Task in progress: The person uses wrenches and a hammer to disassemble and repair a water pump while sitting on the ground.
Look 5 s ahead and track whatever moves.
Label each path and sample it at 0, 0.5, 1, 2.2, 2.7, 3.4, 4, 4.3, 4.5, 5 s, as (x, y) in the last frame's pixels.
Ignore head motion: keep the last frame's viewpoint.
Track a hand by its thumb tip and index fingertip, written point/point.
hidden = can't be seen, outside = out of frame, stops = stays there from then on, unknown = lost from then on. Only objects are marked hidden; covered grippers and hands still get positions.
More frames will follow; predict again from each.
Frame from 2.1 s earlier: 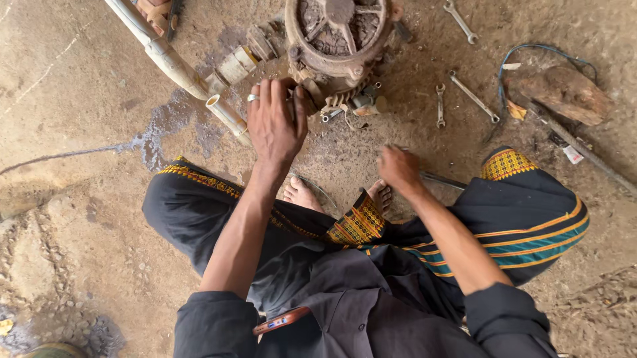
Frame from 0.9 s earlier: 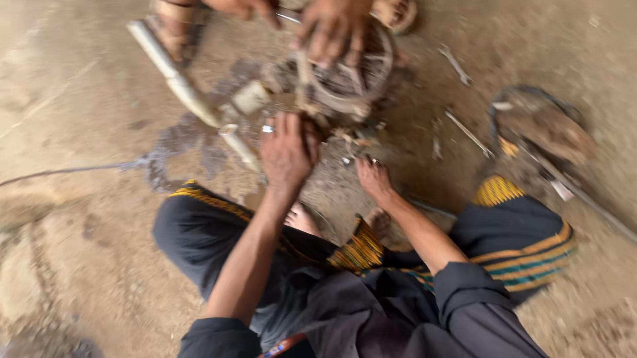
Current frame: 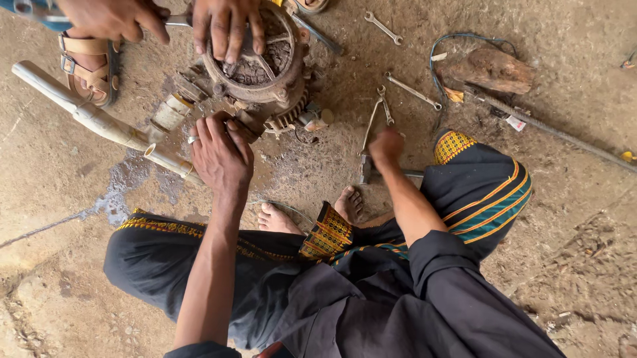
large silver ring wrench: (114, 16) (114, 16) (114, 16) (114, 16) (114, 16) (233, 98) (318, 157) (338, 185) (336, 191) (325, 163)
left hand: (228, 122)/(223, 119) (232, 121)/(223, 115) (228, 120)/(222, 120) (221, 119)/(213, 121) (149, 35)/(143, 25) outside/(158, 13) (310, 193)/(326, 198) (327, 220)/(343, 219) (329, 224)/(346, 224) (314, 213)/(319, 199)
right hand: (379, 133)/(376, 133) (377, 123)/(387, 119) (362, 131)/(368, 129) (356, 137)/(358, 134) (357, 132)/(359, 130) (357, 133)/(358, 131) (359, 125)/(332, 110) (360, 138)/(340, 125) (352, 167)/(328, 160) (303, 135)/(296, 133)

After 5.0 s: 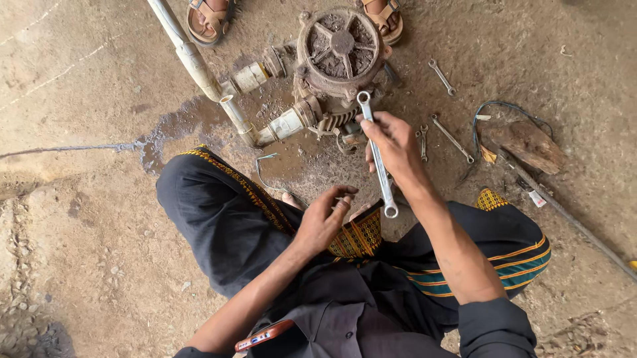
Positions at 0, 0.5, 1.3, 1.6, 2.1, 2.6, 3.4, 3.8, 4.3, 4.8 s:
large silver ring wrench: (377, 155) (364, 150) (400, 137) (424, 107) (416, 114) (381, 146) (353, 141) (361, 144) (358, 143) (363, 140)
left hand: (348, 199)/(353, 190) (338, 187)/(344, 179) (319, 176)/(328, 169) (321, 173)/(329, 166) (331, 158)/(339, 151) (320, 142)/(328, 133) (380, 41)/(371, 19) (405, 57)/(394, 42) (407, 53)/(396, 42) (405, 49)/(394, 47)
right hand: (367, 124)/(360, 123) (359, 115)/(344, 115) (388, 102)/(375, 106) (449, 94)/(450, 93) (438, 117)/(437, 112) (384, 160)/(378, 156) (340, 166)/(337, 160) (356, 166)/(348, 159) (369, 166)/(345, 167) (367, 156)/(352, 171)

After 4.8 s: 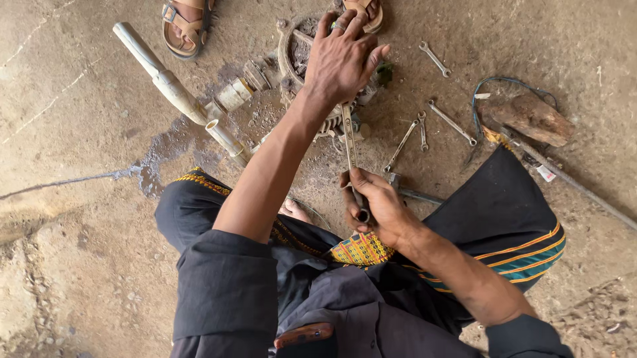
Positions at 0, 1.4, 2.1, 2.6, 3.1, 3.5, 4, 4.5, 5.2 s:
rusty water pump with white pipes: (320, 72) (319, 72) (316, 85) stops
large silver ring wrench: (351, 154) (383, 147) (383, 147) (383, 147) (386, 151) (385, 156) stops
metal-handled hammer: (418, 195) (430, 207) (459, 167) (432, 105) (417, 107) (403, 118) (412, 102) (405, 109) (401, 111)
left hand: (386, 47)/(374, 42) (400, 37)/(372, 55) (345, 71)/(337, 49) (373, 174)/(384, 148) (383, 180)/(398, 159) (386, 178)/(387, 162) (384, 175)/(382, 164) (385, 176)/(381, 166) (389, 175)/(382, 166)
right hand: (357, 171)/(344, 188) (424, 197)/(428, 188) (448, 171)/(462, 172) (444, 120)/(437, 139) (416, 124)/(419, 139) (405, 133)/(410, 144) (420, 117)/(426, 128) (416, 123)/(424, 132) (405, 128)/(419, 135)

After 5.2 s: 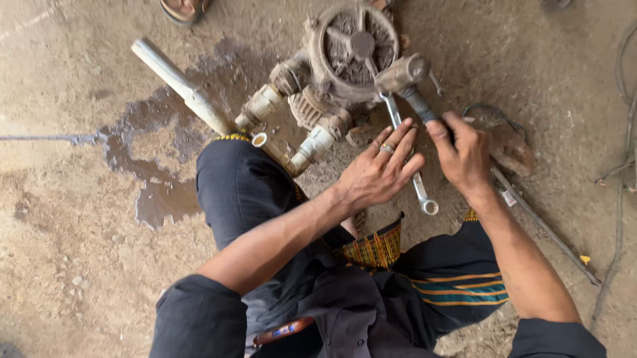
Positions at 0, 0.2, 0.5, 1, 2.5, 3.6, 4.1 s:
metal-handled hammer: (421, 107) (427, 111) (464, 104) (428, 104) (437, 185) stops
left hand: (411, 166)/(406, 156) (410, 167)/(407, 156) (412, 166)/(408, 153) (411, 167)/(408, 153) (401, 161)/(410, 135) outside outside
right hand: (435, 123)/(439, 132) (432, 129)/(438, 127) (451, 129)/(456, 118) (430, 124)/(441, 103) (422, 192)/(423, 193) (423, 187)/(428, 185) (421, 186)/(425, 184)

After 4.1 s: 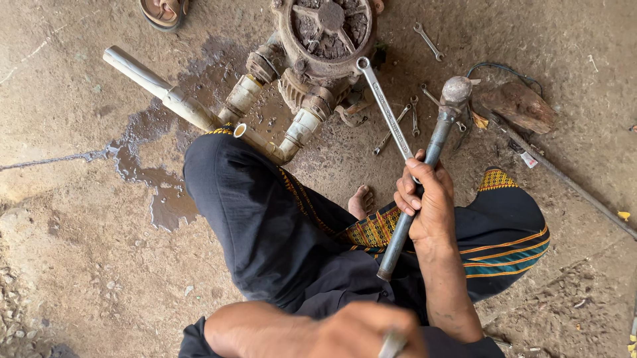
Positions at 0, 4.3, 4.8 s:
large silver ring wrench: (389, 119) (477, 89) (477, 89)
metal-handled hammer: (431, 159) (462, 240) (478, 186)
right hand: (413, 162)/(418, 159) (450, 241)/(456, 224) (458, 186)/(465, 175)

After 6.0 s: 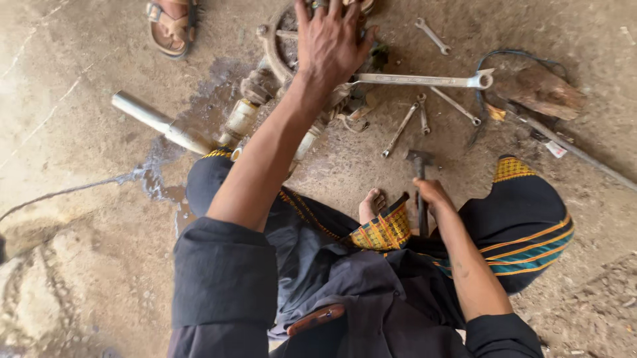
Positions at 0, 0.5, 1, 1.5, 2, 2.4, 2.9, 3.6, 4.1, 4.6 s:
large silver ring wrench: (418, 81) (418, 81) (403, 49) (382, 111) (361, 126) (354, 130) (375, 118) (400, 69) (399, 72) (411, 105)
metal-handled hammer: (421, 189) (408, 194) stops
left hand: (369, 30)/outside (360, 30)/outside (345, 13)/(344, 3) (345, 7)/(338, 18) (361, 16)/(344, 3) (371, 27)/outside (371, 26)/outside outside (312, 97)/(303, 77) (343, 113)/(328, 71)
right hand: (407, 173)/(408, 185) (414, 128)/(449, 106) (397, 54)/(388, 43) (384, 120)/(383, 96) (363, 140)/(359, 98) (358, 151)/(364, 107) (374, 148)/(380, 119) (417, 71)/(399, 64) (404, 81)/(414, 72) (404, 120)/(417, 100)

